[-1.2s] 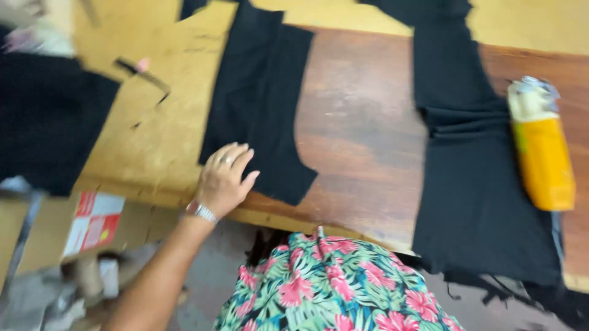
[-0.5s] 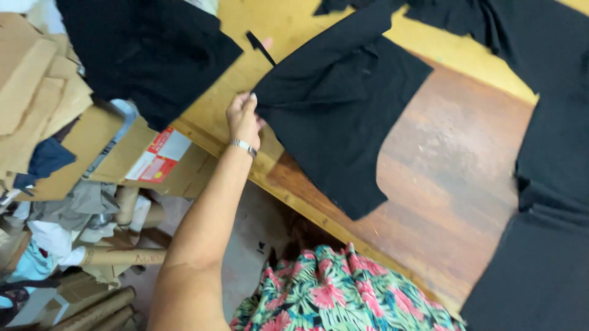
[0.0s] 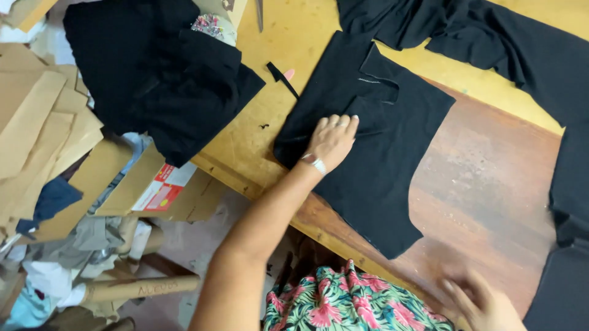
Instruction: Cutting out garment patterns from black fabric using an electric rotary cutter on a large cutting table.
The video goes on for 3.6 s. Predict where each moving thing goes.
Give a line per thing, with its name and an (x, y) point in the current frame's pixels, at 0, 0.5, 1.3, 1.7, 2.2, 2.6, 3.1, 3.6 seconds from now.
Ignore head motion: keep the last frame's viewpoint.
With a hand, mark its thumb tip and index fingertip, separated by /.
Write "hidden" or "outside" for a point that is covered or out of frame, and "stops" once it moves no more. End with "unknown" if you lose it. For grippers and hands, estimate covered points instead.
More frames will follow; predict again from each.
cut black fabric pattern piece: (368, 143) (320, 120) (330, 131) (382, 153) (392, 163) (380, 193) stops
left hand: (349, 136)/(350, 122) (194, 107)/(195, 118) (226, 102)/(227, 98) (413, 208)/(417, 185) (325, 178)/(312, 177) (312, 202)/(300, 188) (314, 202)/(304, 186) (310, 209)/(299, 200)
right hand: (445, 282)/(443, 278) (406, 226)/(416, 212) (440, 241)/(459, 230) (442, 244)/(456, 230) (426, 236)/(439, 218) (387, 190)/(397, 170) (361, 175)/(373, 158) (357, 221)/(353, 216)

